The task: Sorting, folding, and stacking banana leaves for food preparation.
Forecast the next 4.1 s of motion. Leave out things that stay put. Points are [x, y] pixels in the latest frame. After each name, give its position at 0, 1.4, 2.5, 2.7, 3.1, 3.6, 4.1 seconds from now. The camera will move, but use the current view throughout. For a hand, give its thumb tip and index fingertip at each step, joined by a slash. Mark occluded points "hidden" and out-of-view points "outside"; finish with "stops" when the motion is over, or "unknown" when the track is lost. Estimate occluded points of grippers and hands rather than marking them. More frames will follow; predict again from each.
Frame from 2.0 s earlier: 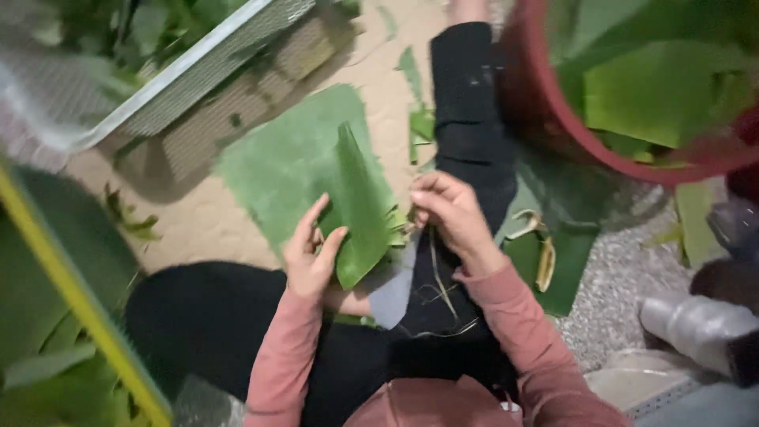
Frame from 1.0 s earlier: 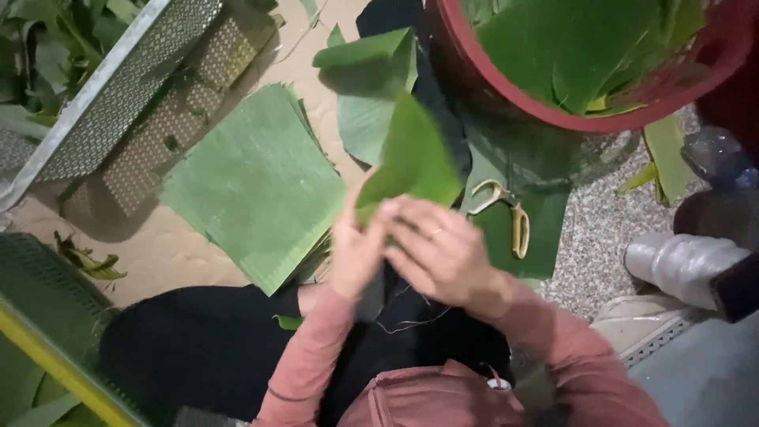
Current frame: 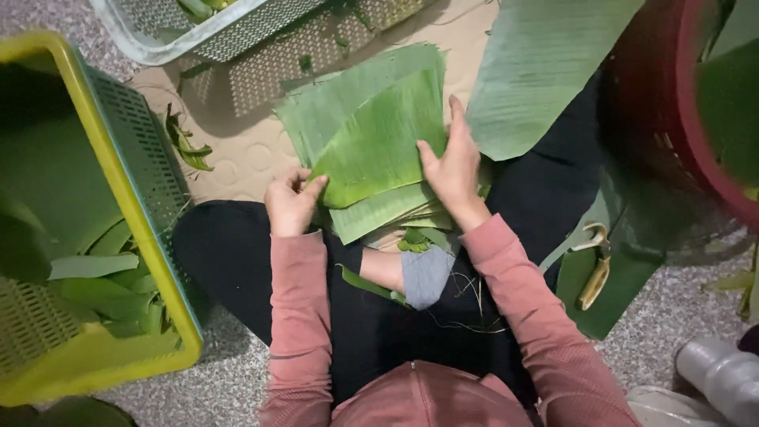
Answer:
bright green tapered leaf piece: [379, 142] [417, 114] stops
dark green banana leaf: [611, 285] [611, 290] [444, 239] [412, 164] [416, 141] [412, 140] [491, 101]
left hand: [324, 180]/[312, 176] [275, 175]/[246, 163] [386, 212]/[393, 200] [330, 152]/[333, 143] [388, 161]/[387, 121] [394, 157]/[380, 121] [401, 153]/[378, 118]
right hand: [417, 142]/[448, 94] [575, 315]/[586, 313] [486, 222]/[484, 207] [447, 123]/[445, 117] [410, 86]/[399, 79] [383, 105]/[391, 93] [518, 46]/[520, 40]

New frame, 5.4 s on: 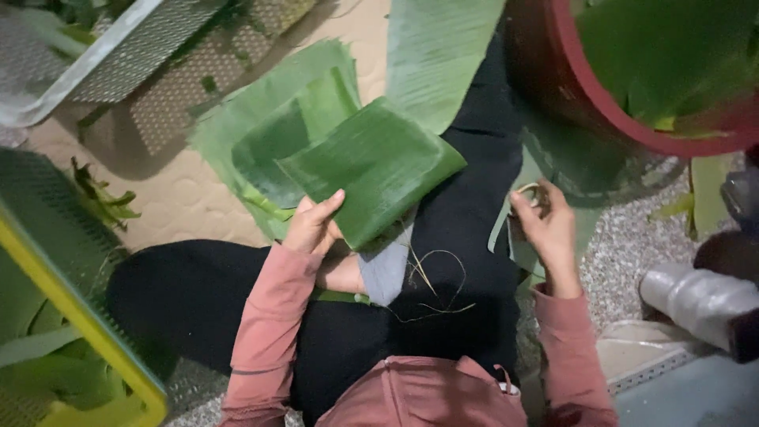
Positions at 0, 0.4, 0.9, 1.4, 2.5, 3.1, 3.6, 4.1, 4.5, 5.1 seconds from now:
gold-handled scissors: [530, 204] [557, 219] [556, 231] [552, 250] [496, 261] [483, 259] [472, 232] [431, 222] stops
dark green banana leaf: [374, 170] [371, 169] [369, 173] [374, 169] [418, 237] [416, 239] [371, 208] [306, 135] [289, 144] [285, 138]
left hand: [340, 195]/[340, 179] [340, 200]/[339, 180] [336, 200]/[335, 180] [335, 197]/[339, 174] [383, 249]/[387, 219] [383, 243]/[393, 240] [334, 217]/[341, 204] [308, 209]/[296, 182] [265, 171]/[255, 150] [320, 178]/[295, 145]
right hand: [511, 199]/[537, 186] [539, 214]/[570, 206] [535, 231]/[569, 232] [563, 280]/[534, 243] [490, 285]/[486, 247] [476, 278]/[481, 235] [474, 255]/[502, 219] [345, 176]/[364, 179] [350, 143]/[355, 121] [470, 85]/[459, 57]

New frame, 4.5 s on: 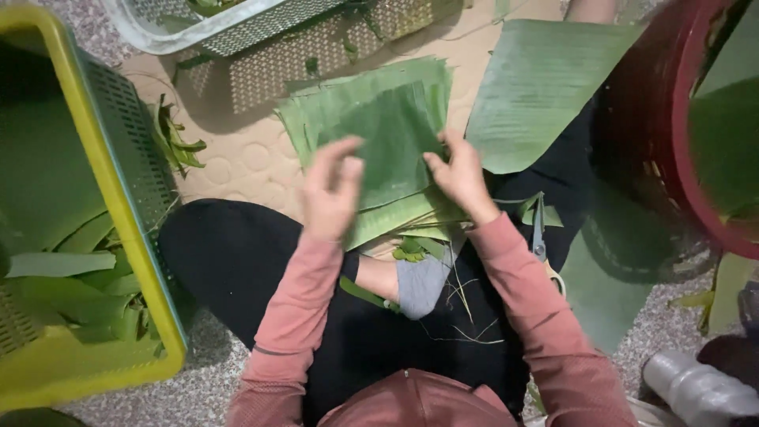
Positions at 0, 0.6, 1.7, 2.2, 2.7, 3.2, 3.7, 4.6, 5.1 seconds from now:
long pale banana leaf: [540, 89] [557, 100] [394, 128] [379, 125] [374, 153] [374, 153] [374, 153] [374, 153] hidden
triangular leaf scrap: hidden hidden hidden [610, 51] [516, 94] [512, 88] [515, 90] [520, 89] [518, 85]
large square banana leaf: [45, 160] [45, 160] [45, 160] [45, 160] [45, 160] outside outside outside [297, 124]
left hand: [359, 164]/[357, 142] [399, 185]/[387, 147] [415, 184]/[420, 148] [416, 189]/[412, 149] [84, 202]/[58, 162] [86, 238]/[54, 197] [40, 203]/[35, 192] [1, 221]/outside [280, 226]/[276, 209]
right hand: [427, 159]/[437, 140] [591, 143]/[593, 116] [440, 153]/[461, 123] [564, 93]/[601, 61] [514, 123]/[530, 106] [504, 121]/[514, 103] [506, 124]/[515, 108] stops

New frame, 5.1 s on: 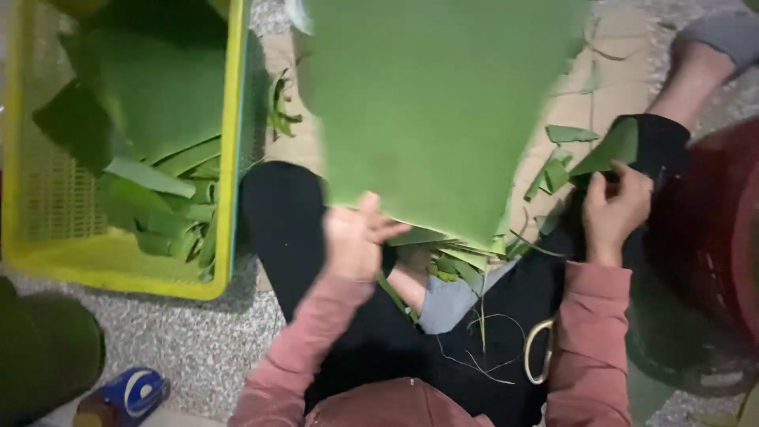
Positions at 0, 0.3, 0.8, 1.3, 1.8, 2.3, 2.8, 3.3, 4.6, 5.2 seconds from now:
triangular leaf scrap: [611, 148] [620, 145] [632, 144] stops
large square banana leaf: [433, 113] [452, 167] [444, 168] [424, 170] [445, 170] [403, 142] stops
long tapered banana leaf: hidden hidden hidden outside outside [580, 197] [491, 169] [444, 168] [458, 164] [472, 169]
small green leaf piece: hidden hidden hidden hidden hidden hidden hidden hidden [449, 395] [466, 246]
left hand: [367, 200]/[366, 185] [418, 225]/[416, 224] [422, 187]/[383, 156] [397, 183]/[368, 153] [410, 172]/[388, 140] [514, 228]/[538, 210] [445, 186]/[432, 182] [388, 201]/[376, 194] [425, 422]/outside [465, 257]/[461, 249]
right hand: [599, 178]/[613, 165] [602, 174]/[616, 161] [503, 185]/[523, 177] [573, 189]/[578, 186] outside [594, 257]/[586, 248] [516, 211]/[553, 178] [466, 189]/[485, 168] [442, 204]/[445, 183] [476, 247]/[473, 242]

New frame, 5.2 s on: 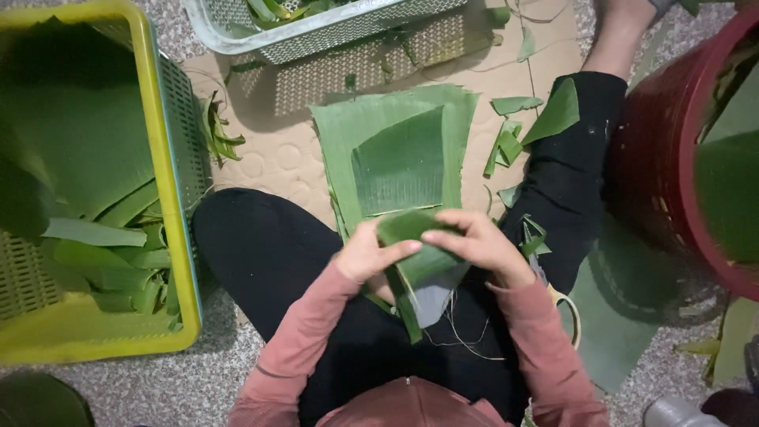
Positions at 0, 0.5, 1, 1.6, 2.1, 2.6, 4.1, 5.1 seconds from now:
small green leaf piece: [417, 243] [458, 163] [404, 166] [404, 166] [404, 166] [404, 166] hidden hidden
narrow dark leaf strip: hidden [268, 248] [274, 216] [280, 187] stops
broad wrinkled banana leaf: [729, 196] [729, 196] [729, 196] [756, 175] [506, 255] [435, 266] [403, 170] [390, 166]
left hand: [420, 252]/[417, 245] [124, 199]/[167, 210] [277, 163]/[243, 134] [296, 159]/[282, 140] [445, 258]/[463, 217] [419, 257]/[416, 246] [392, 184]/[402, 164] [330, 155]/[325, 146]
right hand: [429, 241]/[425, 236] [473, 179]/[469, 172] [458, 197]/[453, 180] outside [556, 231]/[557, 208] [465, 247]/[474, 185] [461, 202]/[488, 182] [364, 181]/[369, 147]

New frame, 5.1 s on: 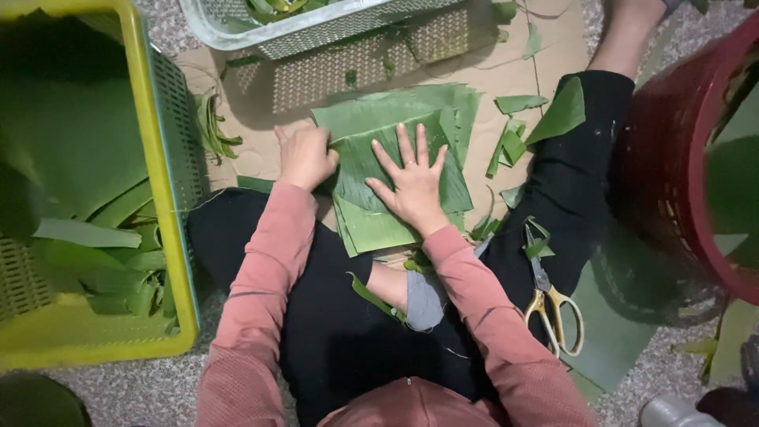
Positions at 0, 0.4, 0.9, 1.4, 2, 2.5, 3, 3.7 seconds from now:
broad wrinkled banana leaf: [391, 166] [396, 169] [407, 176] [420, 169] [390, 140] stops
glossy oblong banana leaf: [735, 184] [735, 184] [735, 184] [749, 184] [692, 198] [416, 156] [419, 163] [434, 186]
left hand: [330, 154]/[325, 144] [266, 114]/[252, 100] [411, 192]/[392, 155] [413, 197]/[392, 158] [367, 159]/[365, 145] [285, 129]/[331, 127] [401, 187]/[408, 175] [411, 202]/[416, 179]
right hand: [365, 181]/[370, 147] [365, 183]/[370, 148] [458, 167]/[459, 146] outside outside [519, 161]/[523, 151] [507, 163]/[509, 156] [532, 186]/[531, 180]

